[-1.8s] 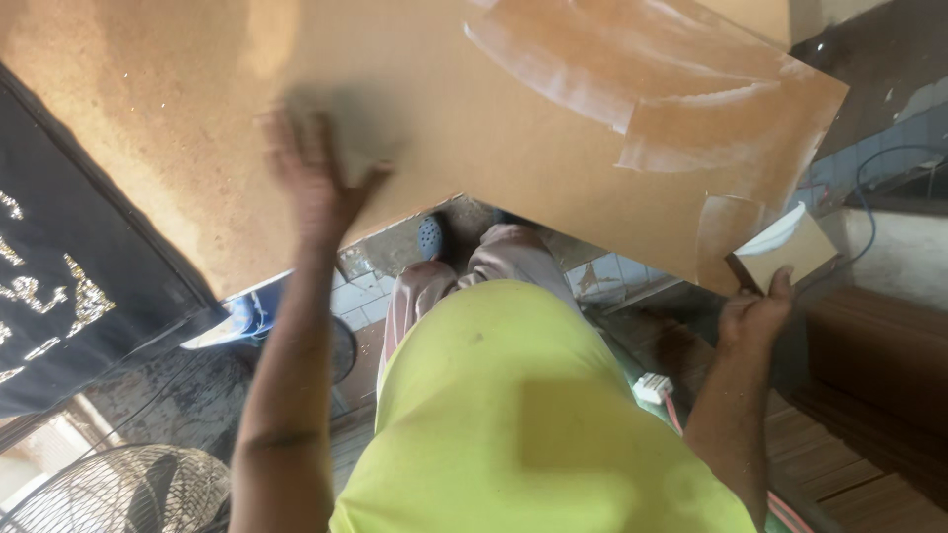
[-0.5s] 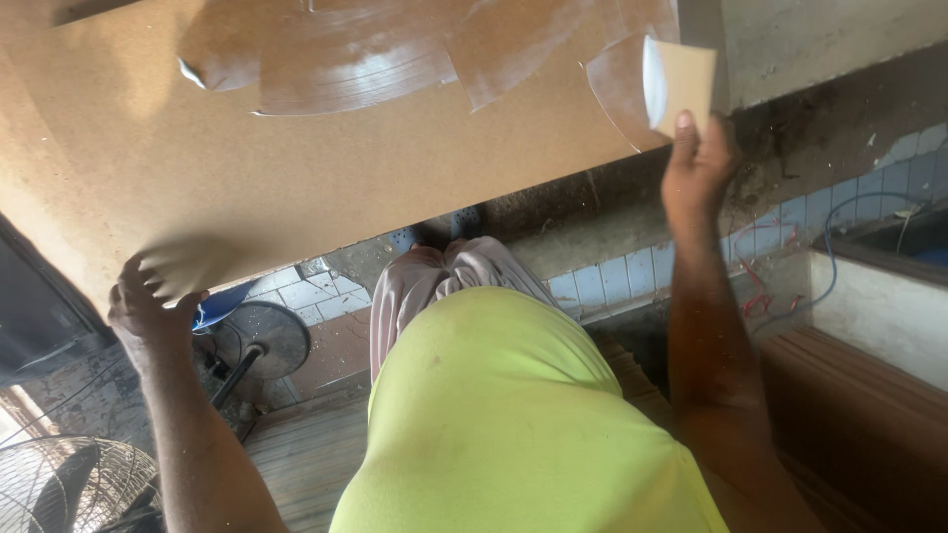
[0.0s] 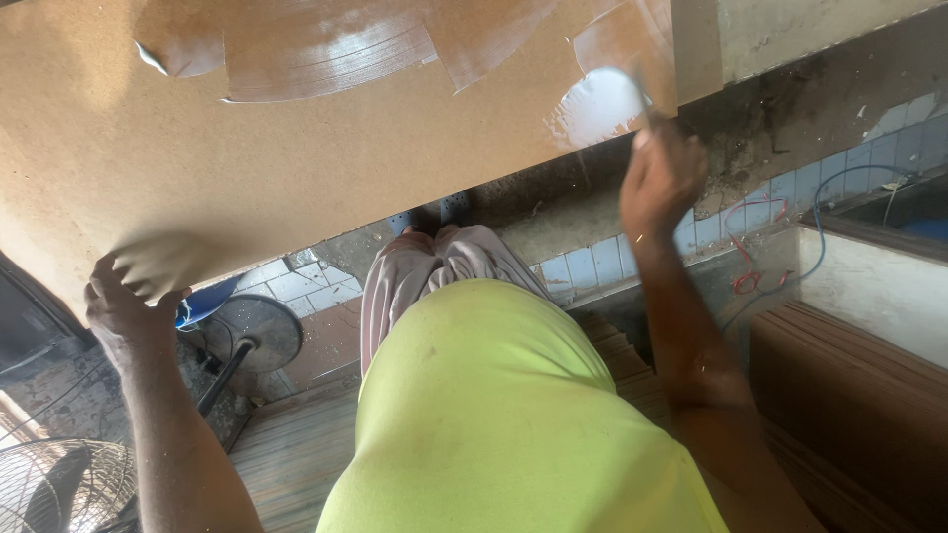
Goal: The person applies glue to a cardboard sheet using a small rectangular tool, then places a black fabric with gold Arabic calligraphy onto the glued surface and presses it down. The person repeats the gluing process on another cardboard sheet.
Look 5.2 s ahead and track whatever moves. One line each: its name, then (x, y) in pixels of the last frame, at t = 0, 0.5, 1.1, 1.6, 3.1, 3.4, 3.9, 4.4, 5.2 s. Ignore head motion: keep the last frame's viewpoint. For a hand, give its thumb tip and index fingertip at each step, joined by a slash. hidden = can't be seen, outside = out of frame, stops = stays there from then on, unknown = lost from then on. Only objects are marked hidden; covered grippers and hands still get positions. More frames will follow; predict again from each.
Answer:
small rectangular glue spreader card: (640, 98) (462, 143) (397, 127) (249, 257) hidden (167, 276) (375, 166) (382, 241) (201, 222)
brown rectangular cardboard sheet: (363, 81) (357, 89) (357, 89) (357, 89) (357, 89) (357, 89) (357, 89) (357, 89) (399, 77)
left hand: (182, 288)/(117, 261) (178, 295)/(109, 266) (170, 294)/(99, 272) (162, 302)/(87, 273) (174, 310)/(85, 280) (170, 305)/(81, 275) (174, 292)/(97, 266) (187, 293)/(121, 265) (54, 168)/(55, 170)
right hand: (638, 144)/(642, 129) (509, 180)/(508, 163) (435, 167)/(439, 159) (313, 272)/(309, 271) unknown

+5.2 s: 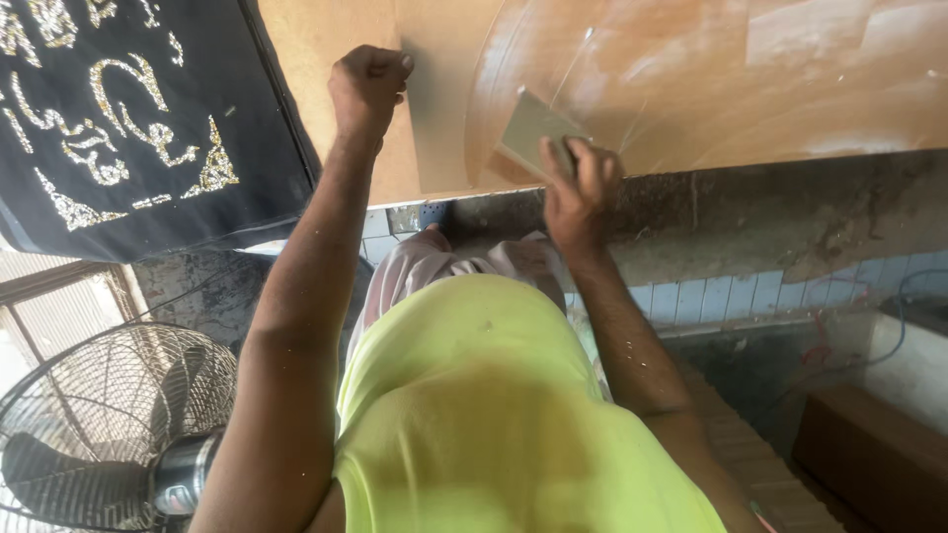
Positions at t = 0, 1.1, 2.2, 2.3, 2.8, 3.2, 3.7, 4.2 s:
small rectangular glue spreader card: (541, 136) (474, 72) (629, 200) (737, 233) outside outside (821, 193) (819, 175)
brown rectangular cardboard sheet: (674, 56) (669, 64) (694, 93) (708, 99) (680, 110) (628, 23) (658, 55) (653, 89)
left hand: (409, 62)/(402, 65) (395, 53)/(387, 57) (457, 39)/(441, 45) (462, 49)/(459, 56) (418, 118)/(381, 118) (583, 243)/(574, 215) (592, 209)/(597, 190) (575, 168)/(581, 120)
right hand: (549, 183)/(546, 154) (485, 124)/(482, 113) (632, 229)/(624, 223) (736, 258)/(723, 247) outside/(940, 248) outside (825, 226)/(824, 214) (800, 224)/(800, 217)

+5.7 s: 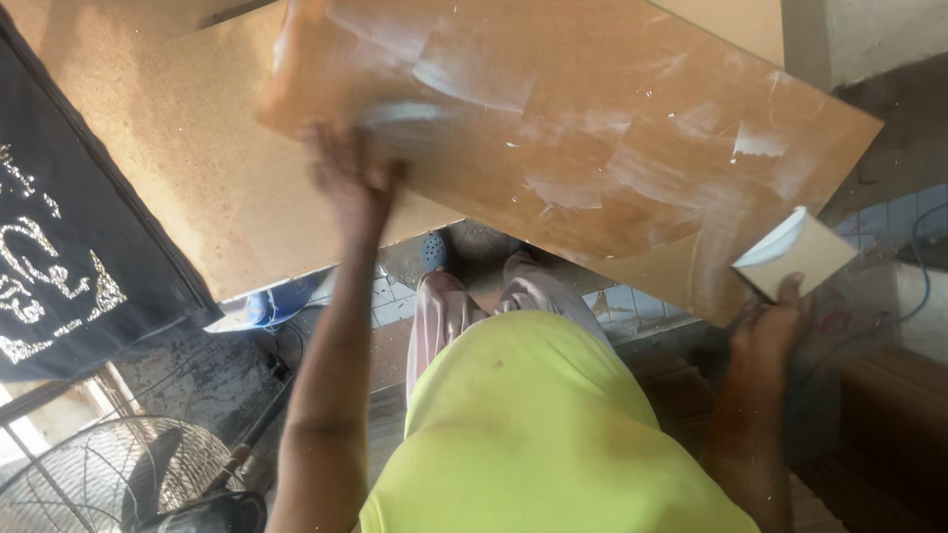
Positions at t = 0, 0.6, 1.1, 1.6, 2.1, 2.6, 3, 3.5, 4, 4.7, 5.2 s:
small rectangular glue spreader card: (794, 255) (748, 61) (720, 100) (734, 102) (666, 84) outside (475, 179) (371, 305) (373, 200) (227, 85) (352, 22)
brown rectangular cardboard sheet: (570, 133) (491, 113) (466, 103) stops
left hand: (400, 166)/(356, 135) (324, 287)/(269, 244) (304, 279)/(263, 252) (312, 282)/(281, 263) (303, 281)/(265, 259) (309, 278)/(267, 252) (301, 288)/(258, 264) (299, 290)/(245, 266) (305, 283)/(252, 259) (301, 268)/(262, 244) (277, 269)/(238, 247)
right hand: (797, 270)/(788, 256) (766, 77)/(761, 72) (727, 158)/(723, 133) (703, 154)/(702, 147) (638, 145)/(637, 144) (717, 7)/outside (510, 186)/(507, 183) (399, 280)/(404, 279) (413, 205)/(414, 201) (273, 118)/(276, 124) (364, 69)/(361, 64)

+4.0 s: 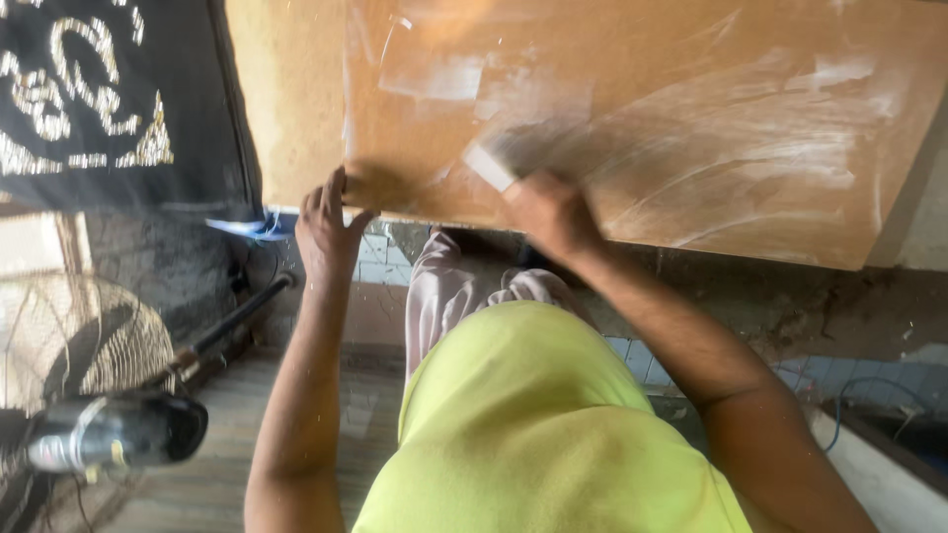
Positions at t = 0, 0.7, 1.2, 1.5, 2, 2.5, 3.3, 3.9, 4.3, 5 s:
small rectangular glue spreader card: (493, 163) outside outside outside (444, 31) (587, 117) (812, 170) (922, 58) (526, 46) (929, 198)
left hand: (373, 213)/(337, 168) (385, 198)/(360, 158) (358, 189)/(331, 151) (341, 185)/(316, 149) (341, 184)/(305, 142) (368, 199)/(343, 163) (365, 209)/(349, 172) (369, 199)/(349, 165) (365, 197)/(343, 166) (362, 215)/(329, 211)
right hand: (530, 184)/(534, 180) (416, 37)/(415, 45) (529, 31)/(529, 26) outside (449, 75)/(442, 65) (584, 171)/(585, 170) (796, 220)/(808, 218) (902, 51)/(880, 68) (554, 92)/(556, 83) (915, 213)/(909, 211)

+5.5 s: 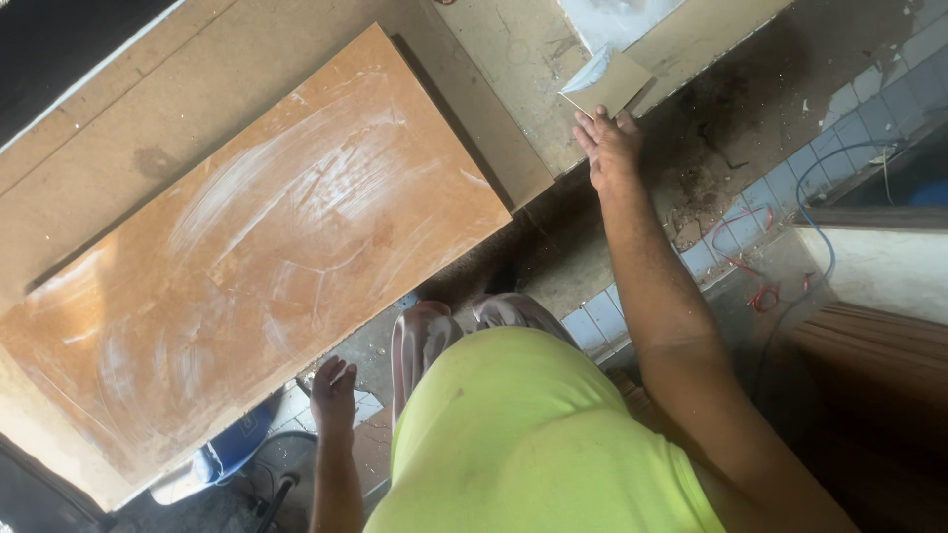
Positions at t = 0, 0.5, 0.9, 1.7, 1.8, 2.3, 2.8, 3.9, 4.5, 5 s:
brown rectangular cardboard sheet: (267, 252) (267, 252) (248, 277) (179, 381) stops
black fabric with gold Arabic calligraphy: (33, 492) (33, 492) (33, 492) (33, 492) (33, 492) outside outside (50, 421) (212, 388) (360, 352)
left hand: (349, 368)/(335, 358) (255, 441)/(235, 460) (174, 495)/(142, 494) outside outside outside outside (124, 502)/(115, 488) (143, 432)/(114, 395) outside
right hand: (600, 104)/(605, 97) (512, 232)/(523, 188) (508, 232)/(515, 214) (508, 293)/(522, 271) (509, 314)/(523, 296) (463, 391)/(474, 376) (443, 411)/(454, 394) (233, 518)/(212, 466) (299, 493)/(295, 485) (556, 302)/(561, 288)

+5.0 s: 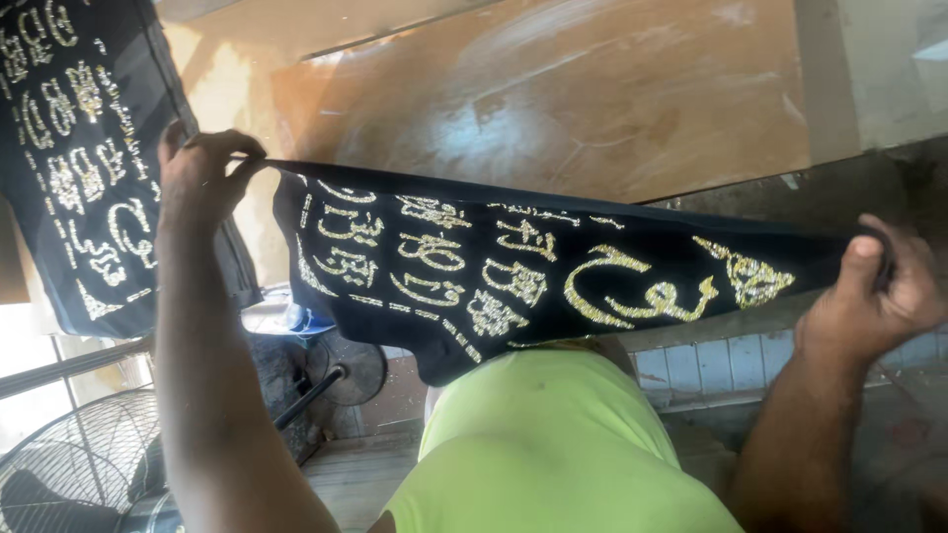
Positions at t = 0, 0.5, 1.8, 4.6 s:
black fabric with gold Arabic calligraphy: (496, 266) (570, 283) (436, 71) (441, 91)
left hand: (263, 158)/(258, 158) (229, 340)/(224, 329) (209, 42)/(202, 41) (224, 62)/(191, 59)
right hand: (859, 240)/(860, 234) (886, 218)/(890, 219) outside outside

